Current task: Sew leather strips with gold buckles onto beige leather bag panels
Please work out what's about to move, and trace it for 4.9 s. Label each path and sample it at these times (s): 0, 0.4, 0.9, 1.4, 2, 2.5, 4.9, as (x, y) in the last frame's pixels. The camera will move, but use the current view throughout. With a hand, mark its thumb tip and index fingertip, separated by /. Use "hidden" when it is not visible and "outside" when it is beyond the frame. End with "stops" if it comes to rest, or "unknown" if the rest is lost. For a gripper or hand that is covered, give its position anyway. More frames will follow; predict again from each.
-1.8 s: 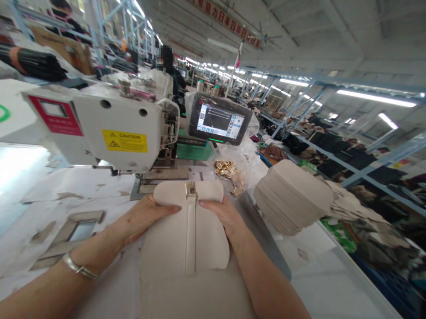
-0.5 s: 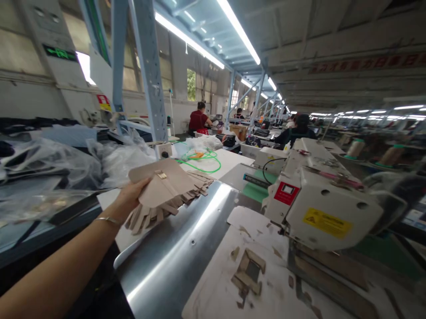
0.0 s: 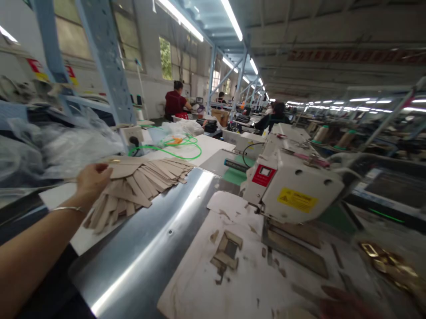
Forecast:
beige leather panel with buckled strap: (120, 167) hidden hidden hidden hidden hidden (107, 169)
beige leather panel: outside outside outside outside (343, 276) (309, 259) (311, 256)

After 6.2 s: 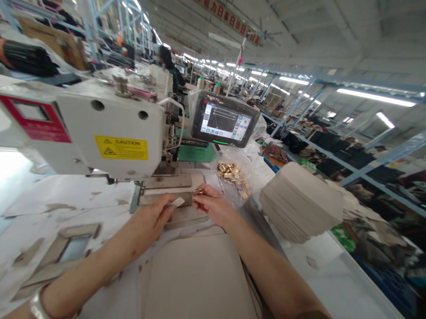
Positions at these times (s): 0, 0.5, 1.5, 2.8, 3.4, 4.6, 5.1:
beige leather strip: (176, 204) (173, 205) (178, 201) (172, 190) (174, 189) (175, 190) (166, 189)
gold buckle: (198, 192) (190, 212) (184, 201) (194, 187) stops
left hand: (173, 206)/(175, 208) (168, 207)/(167, 216) (170, 209)/(178, 205) (175, 207)/(172, 189) (176, 208)/(172, 189) (175, 207)/(171, 189) (183, 205)/(185, 192)
right hand: (193, 196)/(197, 195) (188, 207)/(191, 203) (190, 207)/(180, 204) (187, 191)/(195, 192) (186, 187)/(194, 185) (190, 189)/(194, 190) (190, 189)/(193, 192)

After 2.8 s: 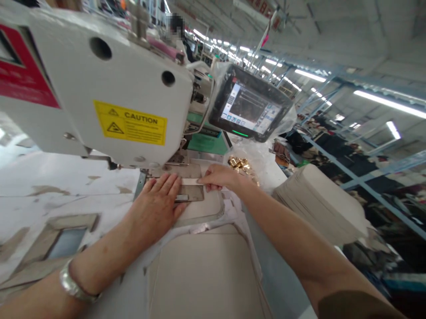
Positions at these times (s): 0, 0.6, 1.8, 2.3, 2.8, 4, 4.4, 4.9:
beige leather panel: (188, 189) (188, 189) (188, 189) (188, 189) (188, 189) (138, 190) (135, 184) (172, 184)
beige leather strip: (181, 181) (184, 181) (184, 182) (175, 180) (177, 182) (135, 180) (131, 175) (163, 176)
gold buckle: (205, 181) (207, 180) (206, 183) (206, 182) (206, 183) (171, 182) (167, 178) (194, 178)
left hand: (184, 201)/(181, 180) (185, 202)/(181, 180) (185, 201)/(180, 180) (193, 199)/(195, 185) (171, 201)/(165, 187) (119, 203)/(99, 202) (116, 196)/(101, 194) (137, 201)/(144, 193)
right hand: (197, 184)/(207, 186) (198, 179)/(207, 179) (199, 181)/(205, 183) (200, 182)/(204, 185) (204, 184)/(206, 185) (165, 183)/(170, 187) (162, 178)/(164, 181) (189, 180)/(191, 181)

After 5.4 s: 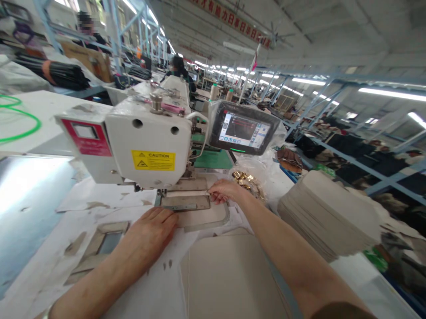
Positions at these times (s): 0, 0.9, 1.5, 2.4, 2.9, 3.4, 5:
beige leather panel: (196, 198) (223, 199) (351, 287) hidden hidden hidden hidden
beige leather panel: (230, 279) (230, 279) (238, 307) (197, 209) (196, 207) (192, 206) (195, 203)
beige leather strip: (187, 193) (218, 195) hidden hidden hidden hidden hidden
gold buckle: (213, 194) (245, 189) hidden hidden hidden hidden hidden
left hand: (173, 223)/(176, 224) (198, 254)/(202, 251) (210, 265)/(214, 275) (193, 273)/(189, 238) (190, 270)/(182, 229) (188, 277)/(186, 232) (34, 221)/(34, 235)
right hand: (208, 194)/(211, 194) (238, 193)/(242, 192) (357, 259)/(364, 244) unknown

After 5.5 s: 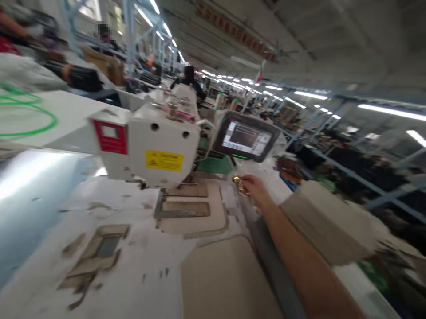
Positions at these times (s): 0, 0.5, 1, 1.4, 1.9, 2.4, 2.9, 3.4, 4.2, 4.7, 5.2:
beige leather strip: hidden (131, 200) (198, 207) (196, 205) (196, 203) (196, 201) stops
gold buckle: (242, 187) (225, 198) (210, 213) (204, 208) (197, 215) (204, 206) (210, 199) (208, 197) (216, 200) stops
right hand: (241, 182)/(242, 181) (222, 200)/(224, 200) (205, 205)/(199, 204) (207, 208)/(197, 205) (204, 222)/(191, 207) unknown

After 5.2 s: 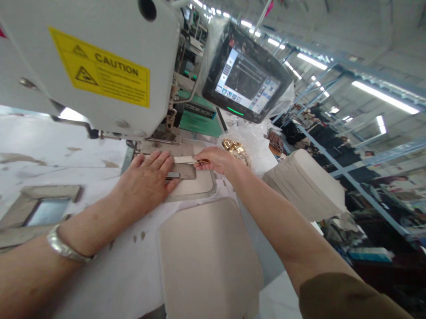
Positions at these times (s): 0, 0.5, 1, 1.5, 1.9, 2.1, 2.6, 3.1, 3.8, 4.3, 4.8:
beige leather panel: (182, 168) (182, 168) (182, 168) (182, 168) (182, 168) (170, 162) (124, 158) (101, 151) (165, 157) (177, 157) (195, 158)
beige leather strip: (176, 159) (177, 161) (164, 159) (168, 159) (168, 160) (161, 159) (129, 156) (110, 149) (161, 155) (166, 155) (185, 155)
gold buckle: (201, 162) (200, 164) (197, 165) (199, 164) (198, 164) (191, 163) (166, 161) (154, 156) (193, 159) (198, 159) (215, 150)
left hand: (175, 179)/(172, 160) (176, 178)/(172, 160) (185, 177)/(190, 164) (158, 179)/(151, 166) (156, 177)/(156, 167) (145, 178)/(143, 167) (109, 177)/(100, 170) (92, 168)/(84, 163) (138, 186)/(149, 171) (155, 188)/(164, 176) (163, 197)/(175, 190)
right hand: (194, 158)/(197, 156) (193, 161)/(195, 159) (192, 162)/(196, 164) (194, 161)/(197, 163) (195, 163)/(197, 165) (188, 162)/(192, 164) (161, 161)/(165, 161) (146, 156)/(151, 157) (187, 158)/(189, 158) (193, 158)/(196, 159) (207, 155)/(211, 153)

